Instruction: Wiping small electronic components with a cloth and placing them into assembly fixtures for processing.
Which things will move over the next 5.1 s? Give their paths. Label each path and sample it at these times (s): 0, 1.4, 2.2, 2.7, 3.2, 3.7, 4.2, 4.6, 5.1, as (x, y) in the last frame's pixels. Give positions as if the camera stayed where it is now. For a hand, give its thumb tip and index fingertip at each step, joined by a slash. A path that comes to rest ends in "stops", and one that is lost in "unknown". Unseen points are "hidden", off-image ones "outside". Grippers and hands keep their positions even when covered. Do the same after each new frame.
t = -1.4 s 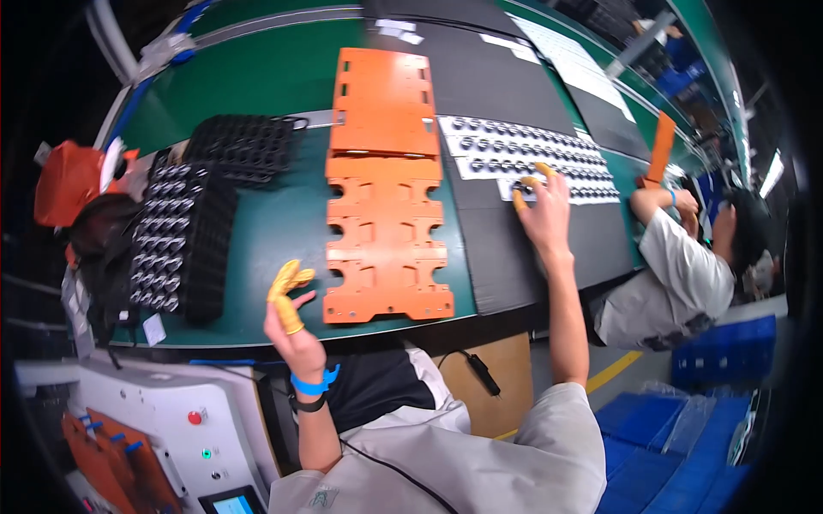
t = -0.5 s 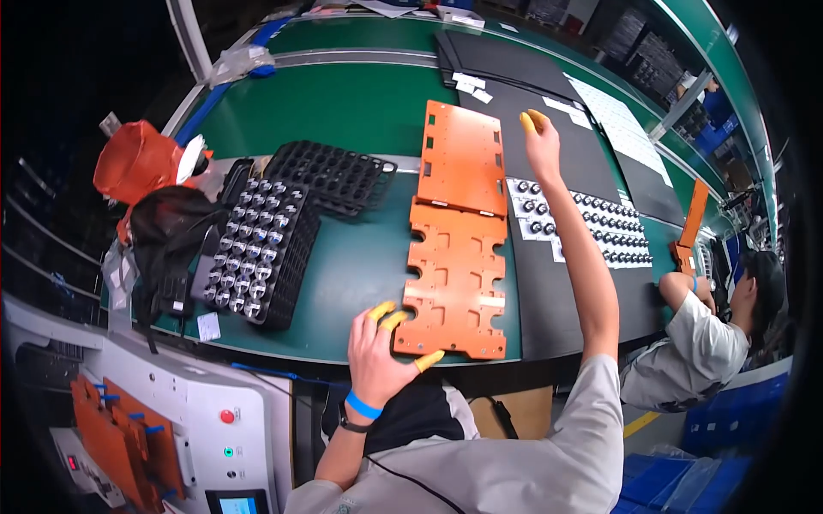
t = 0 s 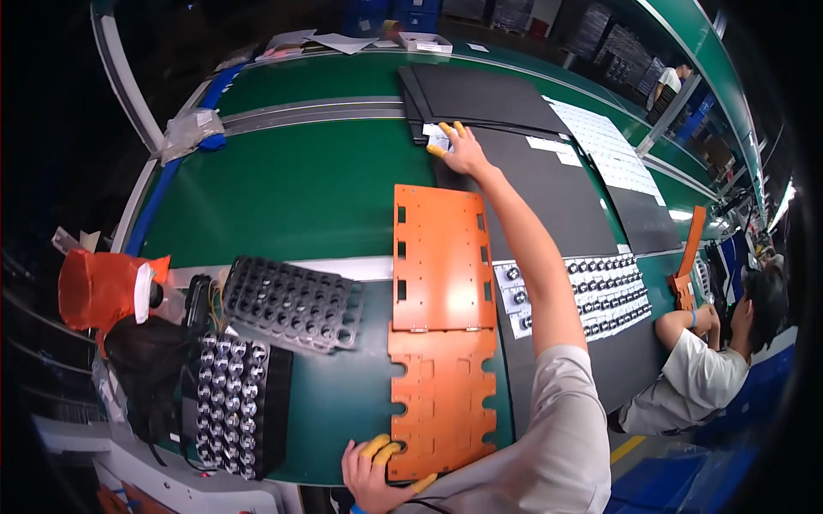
bunch of small white circuit boards: (437, 136) (502, 181) (488, 168) (503, 175) stops
left hand: (433, 470)/(399, 449) (412, 471)/(394, 450) (433, 467)/(395, 449) (416, 472)/(385, 452) (206, 440)/(193, 434) (216, 420)/(205, 410) (220, 436)/(194, 418) (224, 451)/(204, 442) (226, 452)/(200, 438)
right hand: (431, 148)/(444, 122) (530, 147)/(546, 141) (484, 167)/(499, 153) (502, 168)/(502, 148) (550, 420)/(547, 395) (567, 471)/(554, 461) (559, 478)/(536, 468) (562, 460)/(538, 444) (543, 465)/(513, 457)

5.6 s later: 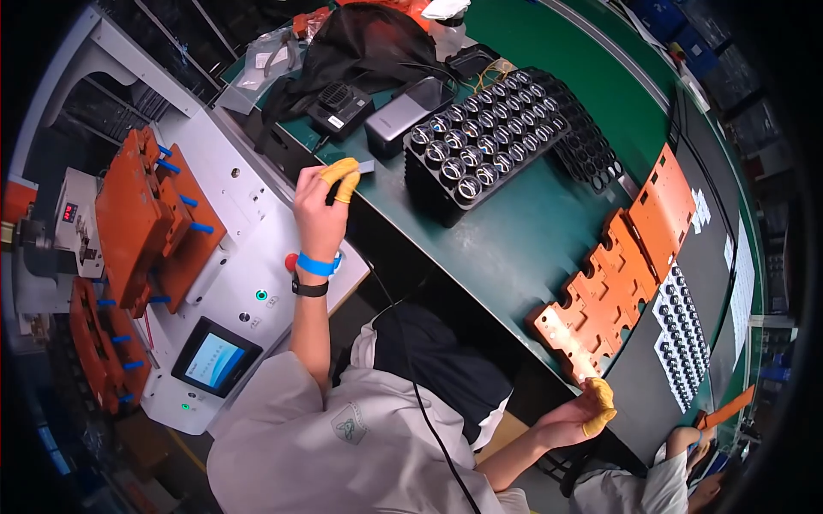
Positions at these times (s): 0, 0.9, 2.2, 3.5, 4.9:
small white circuit board: (363, 167) (557, 351) (562, 367) (556, 375) (551, 348)
left hand: (350, 179)/(344, 166) (542, 332)/(560, 291) (527, 366)/(554, 337) (513, 374)/(550, 351) (520, 357)/(545, 317)
right hand: (614, 414)/(595, 392) (520, 355)/(547, 334) (561, 361)/(538, 368) (540, 375)/(535, 375) (526, 374)/(544, 358)

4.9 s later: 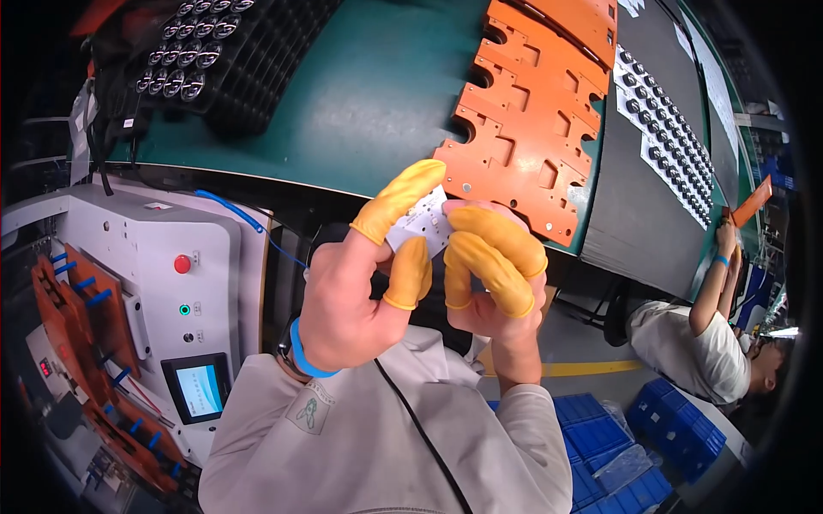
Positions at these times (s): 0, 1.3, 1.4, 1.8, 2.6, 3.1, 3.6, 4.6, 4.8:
small white circuit board: (422, 224) (445, 270) (445, 272) (429, 256) (171, 135) hidden hidden (128, 98) hidden
bunch of small white circuit boards: (631, 5) (631, 5) (631, 5) (631, 5) (631, 5) (631, 5) (631, 5) (486, 137) (476, 139)
left hand: (412, 248)/(416, 171) (421, 281)/(444, 227) (417, 283)/(440, 232) (422, 272)/(432, 213) (168, 140)/(144, 140) (140, 208)/(114, 218) (268, 257)/(209, 222) (463, 17)/(536, 49) (489, 47)/(550, 80)
right hand: (449, 263)/(446, 235) (437, 290)/(443, 282) (437, 294)/(446, 285) (435, 314)/(444, 273) (594, 217)/(611, 195) (633, 17)/(649, 18) (623, 16)/(635, 22) (528, 100)/(507, 66) (573, 42)/(557, 30)

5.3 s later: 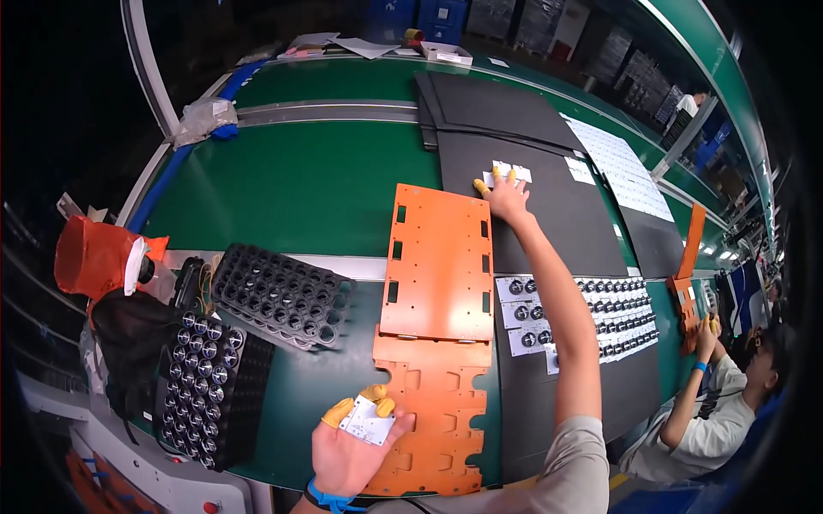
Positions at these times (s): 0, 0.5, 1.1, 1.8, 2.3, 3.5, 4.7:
bunch of small white circuit boards: (368, 421) (367, 416) (373, 418) (377, 414) (361, 424) (360, 427) (366, 393)
left hand: (343, 399)/(379, 389) (343, 398)/(378, 387) (352, 403)/(383, 390) (353, 401)/(388, 388) (340, 404)/(365, 401) (341, 397)/(360, 396) (314, 394)/(353, 379)
right hand: (479, 184)/(498, 169) (504, 194)/(513, 178) (494, 198)/(505, 183) (482, 266)/(472, 228) (479, 210)/(477, 198) (517, 166)/(526, 168) (400, 341)/(350, 332)

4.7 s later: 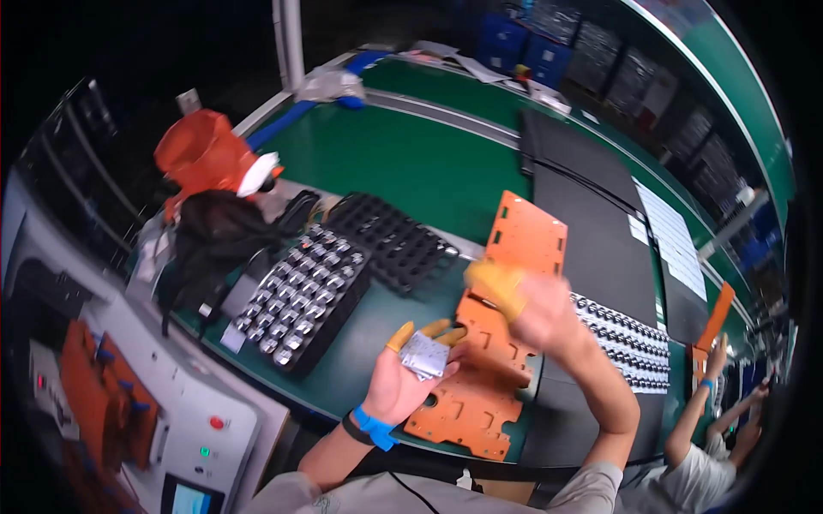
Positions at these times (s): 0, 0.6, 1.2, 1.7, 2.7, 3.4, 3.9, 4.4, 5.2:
bunch of small white circuit boards: (424, 356) (354, 396) (360, 392) (365, 388) (384, 409) (398, 411) (432, 425) (431, 406) (376, 385)
small white circuit board: hidden hidden hidden (375, 375) (414, 396) (425, 399) (452, 413) (546, 357) (536, 357)
small black lens cup: hidden hidden (369, 271) (381, 340) (424, 400) (433, 403) (461, 408) hidden hidden
left hand: (408, 326)/(443, 323) (342, 357)/(365, 352) (344, 362)/(378, 359) (345, 360)/(386, 356) (423, 412)/(413, 370) (434, 420)/(426, 374) (442, 417)/(458, 389) (456, 404)/(455, 372) (375, 393)/(397, 357)
right hand: (507, 289)/(485, 265) (367, 385)/(364, 360) (359, 283)/(360, 261) (381, 351)/(386, 333) (425, 411)/(432, 391) (436, 419)/(454, 412) (460, 417)/(468, 402) (555, 358)/(550, 368) (495, 329)/(509, 331)

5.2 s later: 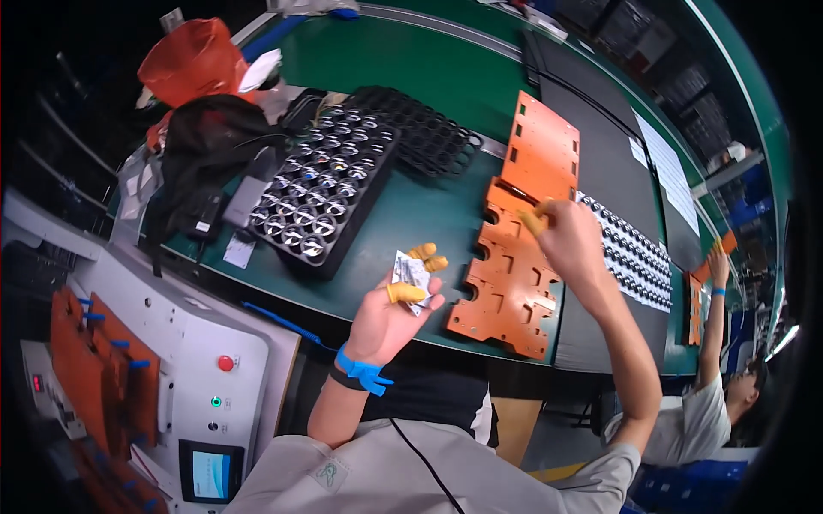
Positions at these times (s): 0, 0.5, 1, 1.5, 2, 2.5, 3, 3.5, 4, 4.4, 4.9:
bunch of small white circuit boards: (410, 279) (389, 299) (421, 260) (419, 238) (415, 247) (411, 256) (407, 266) stops
closed orange fixture: (85, 366) (85, 366) (85, 366) (85, 366) (85, 376) (61, 373) (102, 441) (601, 419) (627, 460) (640, 457) (657, 445)
closed orange fixture: hidden (700, 312) (700, 312) (700, 312) (700, 312) (700, 312) (700, 312) (700, 312) (700, 312) (617, 428) (617, 427)
left hand: (408, 290)/(426, 247) (400, 296)/(410, 258) (405, 266)/(423, 228) (434, 240)/(426, 230) (344, 246)/(329, 222) (218, 267)/(204, 256) (440, 257)/(423, 223) (490, 403)/(498, 399) (534, 435)/(537, 418) (608, 427)/(602, 431) (596, 405)/(599, 403)
right hand: (522, 215)/(535, 219) (375, 191)/(379, 162) (357, 431)/(362, 412) (169, 449)/(150, 431) (117, 400)/(123, 399) (47, 383)/(63, 389) (207, 476)/(196, 476) (560, 475)/(572, 451) (592, 494)/(608, 477) (605, 501)/(617, 484) (631, 487)/(640, 468)

